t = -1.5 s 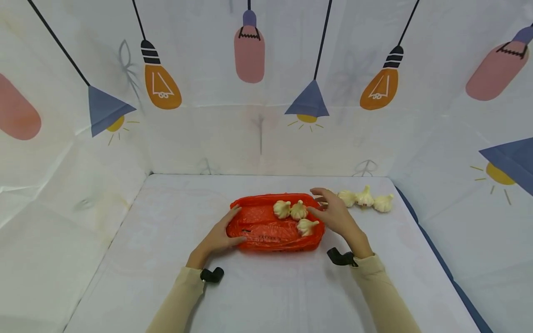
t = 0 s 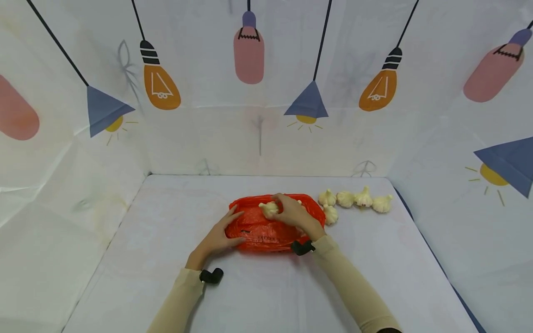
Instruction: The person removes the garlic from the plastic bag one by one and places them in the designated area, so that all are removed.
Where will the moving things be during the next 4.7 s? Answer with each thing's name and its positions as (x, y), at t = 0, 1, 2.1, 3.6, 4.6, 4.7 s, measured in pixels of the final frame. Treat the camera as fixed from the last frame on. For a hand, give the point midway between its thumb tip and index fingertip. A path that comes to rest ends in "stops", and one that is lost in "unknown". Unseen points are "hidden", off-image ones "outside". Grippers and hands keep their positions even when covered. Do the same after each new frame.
white garlic bulb: (270, 210) (263, 211) (262, 214) (270, 211) (308, 205) (313, 205)
right hand: (270, 210) (264, 211) (264, 217) (272, 214) (314, 210) (319, 209)

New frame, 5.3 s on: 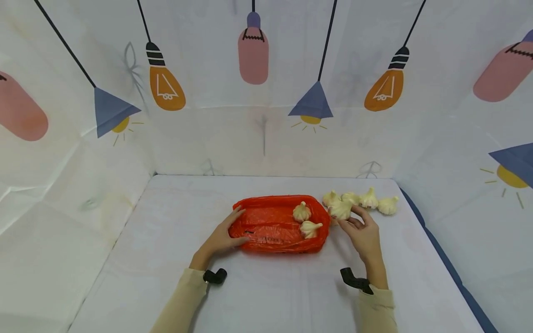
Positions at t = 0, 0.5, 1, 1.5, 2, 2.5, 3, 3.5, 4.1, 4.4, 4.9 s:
white garlic bulb: (340, 210) (356, 215) (357, 218) (355, 217) stops
right hand: (346, 214) (362, 219) (363, 221) (360, 221) (360, 221) (360, 221) (359, 221) (359, 220) (371, 219) (368, 216) (350, 208)

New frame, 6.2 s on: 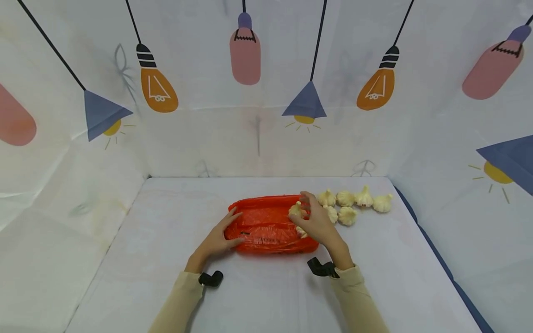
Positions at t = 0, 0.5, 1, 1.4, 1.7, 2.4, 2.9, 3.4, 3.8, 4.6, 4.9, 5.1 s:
white garlic bulb: (297, 212) (296, 212) (284, 214) (276, 215) (267, 215) (266, 214) (265, 214) (266, 215) (264, 213) (285, 201) (298, 197) (306, 196)
right hand: (296, 205) (297, 207) (284, 209) (275, 212) (267, 215) (265, 212) (264, 215) (264, 216) (265, 215) (287, 202) (300, 198) (309, 198)

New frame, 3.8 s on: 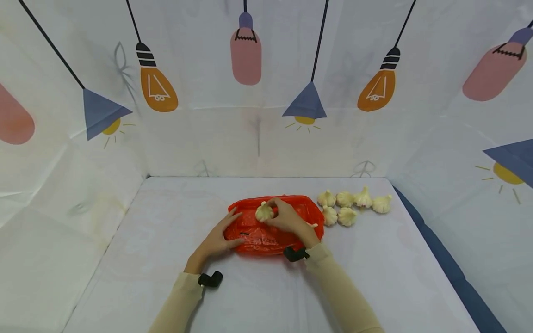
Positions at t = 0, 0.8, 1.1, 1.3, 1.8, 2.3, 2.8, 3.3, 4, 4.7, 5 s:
white garlic bulb: (264, 213) (285, 201) (298, 197) (306, 196) (328, 199) (347, 198) (361, 198) (368, 203) (370, 208) (368, 214) (366, 216)
right hand: (265, 215) (287, 203) (300, 199) (309, 198) (333, 201) (352, 201) (369, 201) (375, 205) (377, 210) (374, 217) (373, 219)

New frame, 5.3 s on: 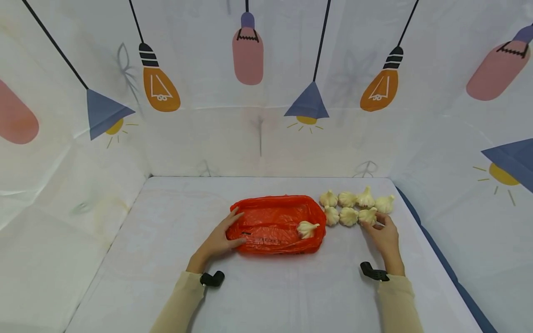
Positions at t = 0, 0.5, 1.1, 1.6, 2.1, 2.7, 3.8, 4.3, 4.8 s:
white garlic bulb with a long stem: (306, 229) (306, 229) (306, 229) (306, 229) (306, 229) (306, 229) (294, 228) (284, 232) (283, 234)
right hand: (373, 220) (374, 222) (380, 221) (369, 214) (342, 211) (307, 205) (295, 220) (285, 230) (281, 234)

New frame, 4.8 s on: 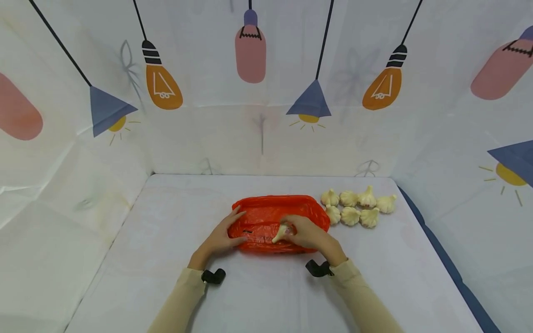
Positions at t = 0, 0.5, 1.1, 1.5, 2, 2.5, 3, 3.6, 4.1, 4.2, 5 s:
white garlic bulb with a long stem: (284, 232) (281, 232) (272, 219) (274, 220) (275, 220) (276, 219) (280, 212) (303, 198) (327, 193) (333, 193) (369, 197)
right hand: (282, 233) (280, 234) (272, 222) (273, 222) (275, 221) (277, 220) (282, 213) (308, 199) (333, 195) (340, 194) (378, 200)

